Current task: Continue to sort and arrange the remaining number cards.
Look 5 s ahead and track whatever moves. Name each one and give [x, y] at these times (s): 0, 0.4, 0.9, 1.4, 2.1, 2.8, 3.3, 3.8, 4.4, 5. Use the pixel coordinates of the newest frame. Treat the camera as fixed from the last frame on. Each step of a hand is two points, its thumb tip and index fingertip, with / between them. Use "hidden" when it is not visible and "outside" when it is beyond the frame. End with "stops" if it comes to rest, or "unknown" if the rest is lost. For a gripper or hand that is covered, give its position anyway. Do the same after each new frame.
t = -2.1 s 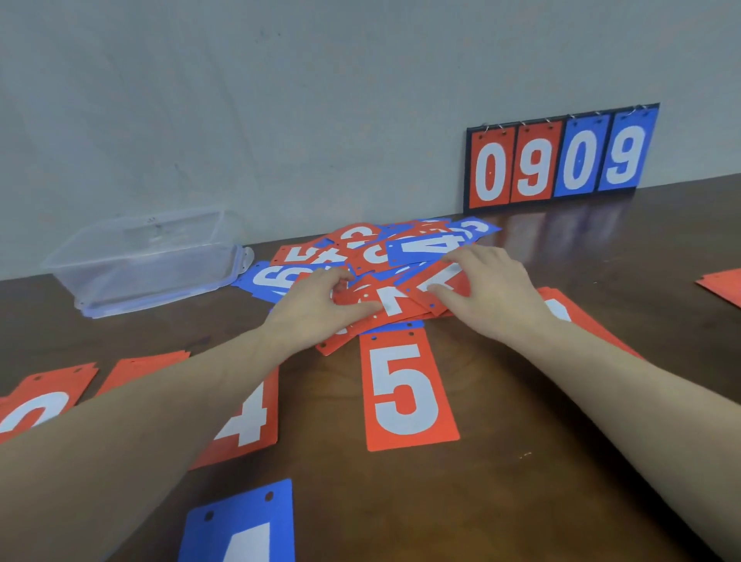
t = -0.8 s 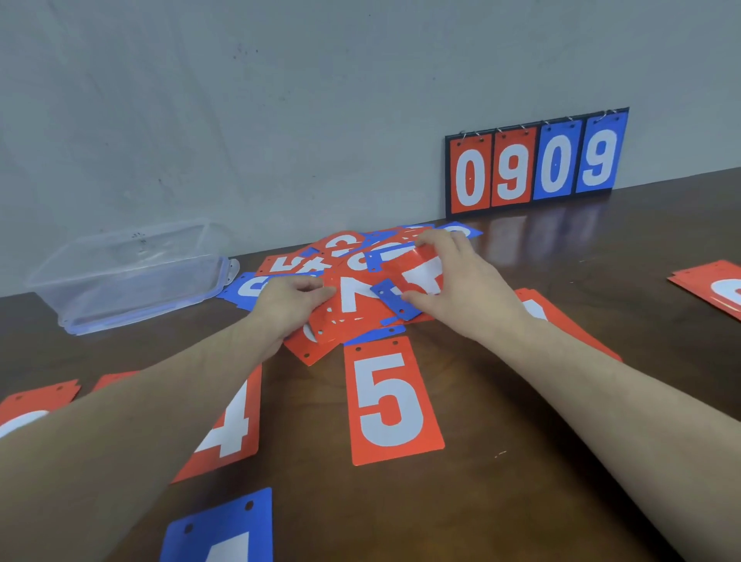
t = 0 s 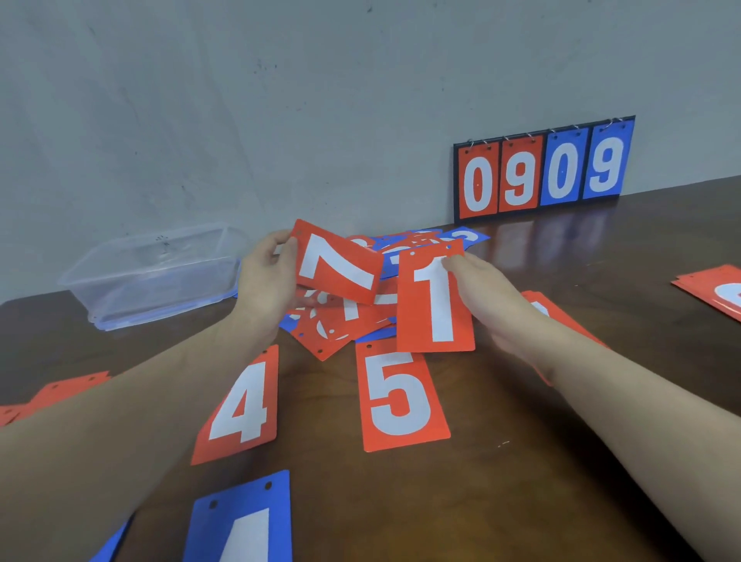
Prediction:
red number 7 card: [336, 263] [311, 286] [206, 344] outside outside outside outside [332, 423] [596, 349] [555, 339]
red number 1 card: [434, 297] [401, 308] [342, 352] [169, 429] outside outside stops
left hand: [291, 239]/[302, 236] [270, 274]/[273, 249] [175, 309]/[185, 287] outside outside outside [46, 392]/[45, 357] [340, 342]/[328, 313] [529, 303]/[512, 282] [448, 307]/[452, 297]
right hand: [447, 253]/[434, 266] [416, 276]/[403, 280] [361, 319]/[361, 295] [201, 383]/[191, 345] outside outside [201, 327]/[194, 318] [450, 297]/[442, 288] [584, 278]/[581, 270] [507, 283]/[501, 273]

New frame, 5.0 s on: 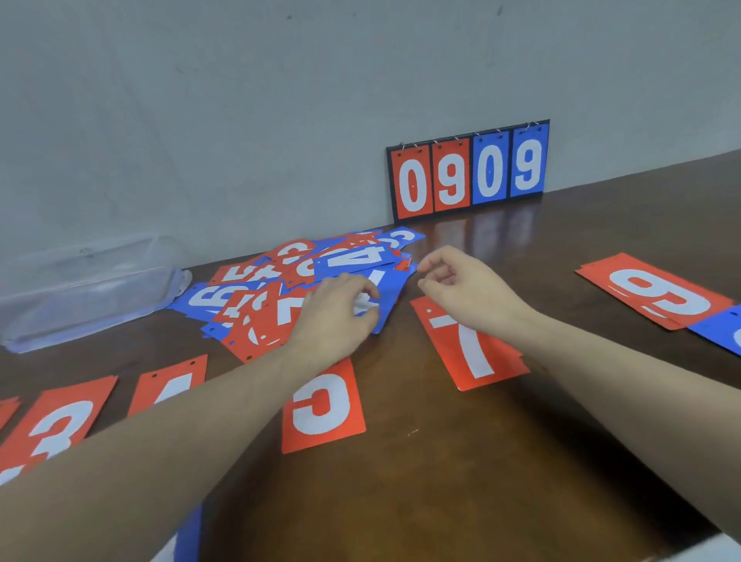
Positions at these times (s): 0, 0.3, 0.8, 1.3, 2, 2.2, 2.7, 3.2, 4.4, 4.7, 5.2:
red number 7 card: [287, 311] [287, 311] [308, 308] [309, 305] [299, 281] [294, 281] [256, 286] [153, 314] outside outside outside
blue number 1 card: [384, 290] [384, 290] [355, 304] [359, 300] [345, 280] [350, 283] [323, 310] [280, 304] outside outside outside
left hand: [373, 306]/[378, 296] [310, 303]/[301, 289] [308, 317]/[288, 291] [308, 318]/[295, 303] [302, 299]/[288, 269] [299, 306]/[292, 267] [251, 310]/[249, 276] [105, 331]/[93, 285] outside outside outside
right hand: [424, 280]/[419, 271] [368, 276]/[363, 267] [335, 320]/[355, 273] [345, 314]/[353, 272] [349, 252]/[358, 270] [353, 244]/[363, 275] [307, 272]/[339, 291] [282, 245]/[276, 255] outside outside outside

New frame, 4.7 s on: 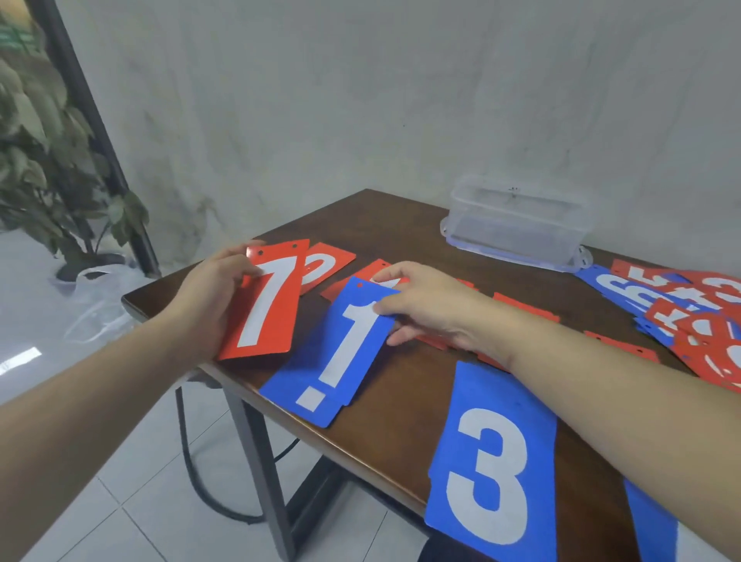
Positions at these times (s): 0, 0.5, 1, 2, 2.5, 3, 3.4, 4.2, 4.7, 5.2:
red number 7 card: [266, 299] [323, 318] [595, 348] outside outside stops
blue number 1 card: [347, 338] [355, 362] stops
red number 9 card: outside outside outside outside outside outside outside outside [733, 346] [719, 310]
left hand: [259, 276]/[273, 248] [313, 289]/[322, 263] [562, 310]/[562, 284] outside outside outside [739, 330]/[739, 316] outside/[727, 333] [740, 350]/[719, 325] [734, 294]/[721, 289]
right hand: [376, 308]/[372, 286] [417, 305]/[422, 279] [735, 355]/[733, 336] outside outside outside outside outside outside outside

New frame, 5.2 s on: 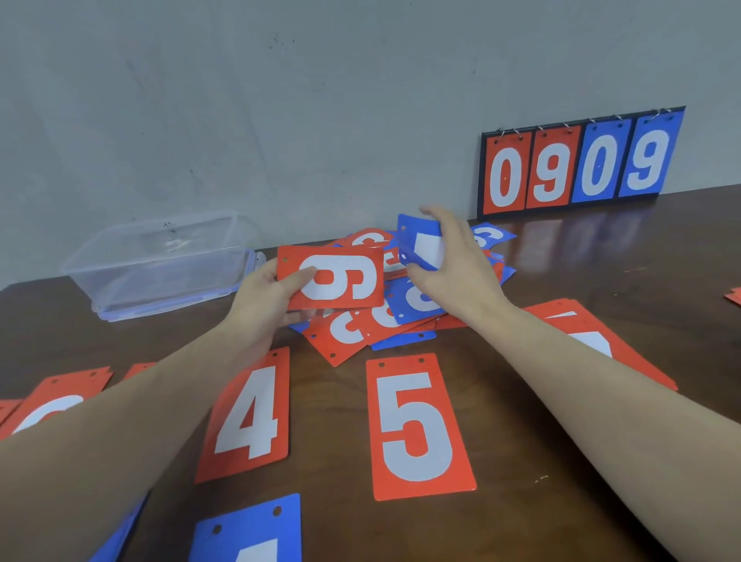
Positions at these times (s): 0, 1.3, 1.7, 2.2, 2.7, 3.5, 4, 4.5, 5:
red number 9 card: [331, 277] [221, 356] [53, 432] [18, 509] [48, 560] [680, 399] outside outside outside
blue number 4 card: [423, 243] [324, 342] [276, 383] [253, 539] [253, 546] stops
left hand: [314, 266]/[314, 262] [183, 332]/[189, 318] [8, 396]/[21, 367] outside [0, 486]/[12, 451] [616, 346]/[612, 318] outside outside [592, 312]/[606, 313]
right hand: [407, 264]/[421, 216] [319, 312]/[314, 293] [263, 346]/[247, 320] [203, 505]/[208, 471] [241, 518]/[236, 463] outside outside outside [657, 318]/[659, 309]

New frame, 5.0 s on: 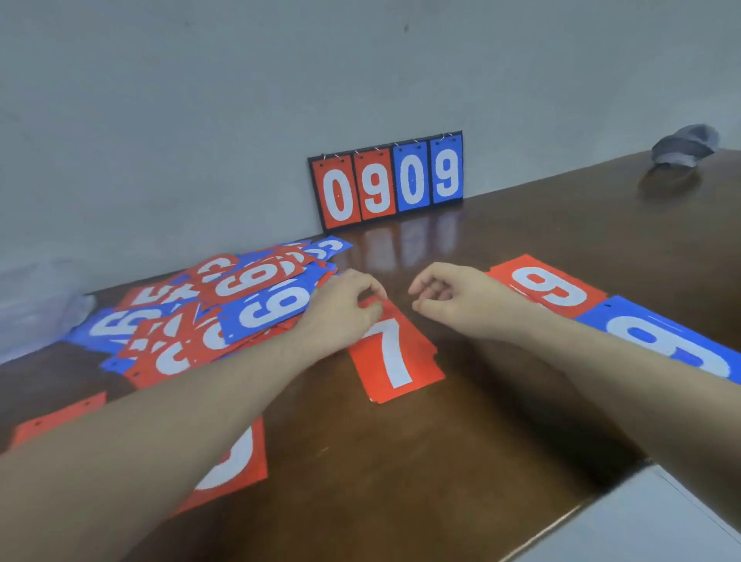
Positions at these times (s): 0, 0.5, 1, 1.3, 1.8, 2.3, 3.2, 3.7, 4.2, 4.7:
blue number 6 card: [270, 307] [270, 307] [270, 307] [255, 314] [289, 308] [286, 286] [267, 306] [242, 338] [267, 319] [309, 320]
red number 6 card: [214, 336] [214, 336] [214, 336] [214, 336] [227, 333] [238, 325] [191, 320] [152, 328] [152, 346] [258, 410]
left hand: [380, 304]/[388, 303] [188, 332]/[192, 325] [231, 333]/[220, 304] [228, 341]/[214, 303] [224, 344]/[219, 319] [225, 347]/[219, 323] [188, 340]/[173, 286] [126, 348]/[92, 282] [109, 336]/[106, 313] [230, 380]/[225, 341]
right hand: [411, 301]/[412, 294] [272, 317]/[268, 311] [262, 281]/[255, 279] [237, 328]/[250, 309] [266, 310]/[282, 280] [279, 267]/[290, 268] [267, 284]/[266, 283] [229, 313]/[241, 314] [255, 303]/[260, 282] [295, 283]/[306, 267]

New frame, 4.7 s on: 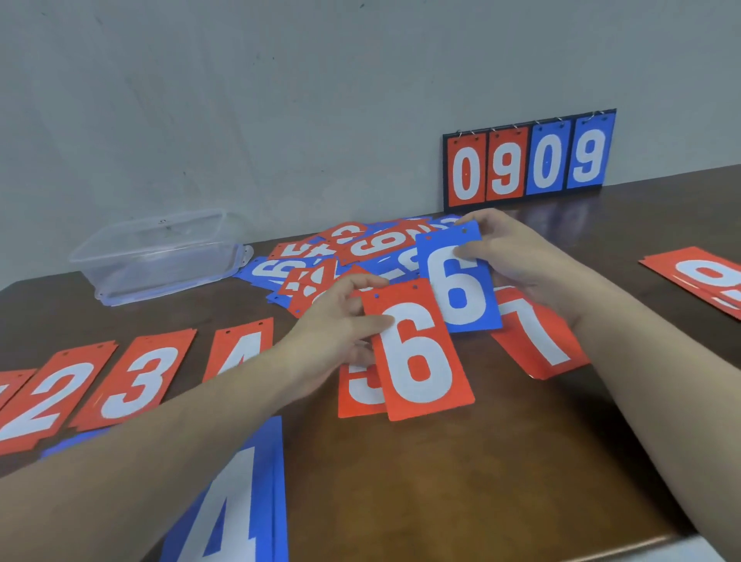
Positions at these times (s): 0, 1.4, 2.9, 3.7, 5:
red number 7 card: [536, 334] [536, 334] [531, 318] [534, 319] [544, 342]
blue number 6 card: [459, 279] [515, 426] [522, 458] stops
red number 6 card: [415, 349] [447, 329] [468, 334] stops
red number 3 card: [336, 303] [336, 303] [336, 303] [336, 303] [322, 287]
left hand: [396, 317]/[389, 284] [439, 351]/[447, 336] [472, 343]/[482, 323] [440, 338]/[451, 319] [320, 300]/[311, 288]
right hand: [449, 244]/[461, 230] [503, 379]/[512, 355] [517, 306]/[512, 281] [496, 290]/[486, 276] [385, 254]/[380, 241]

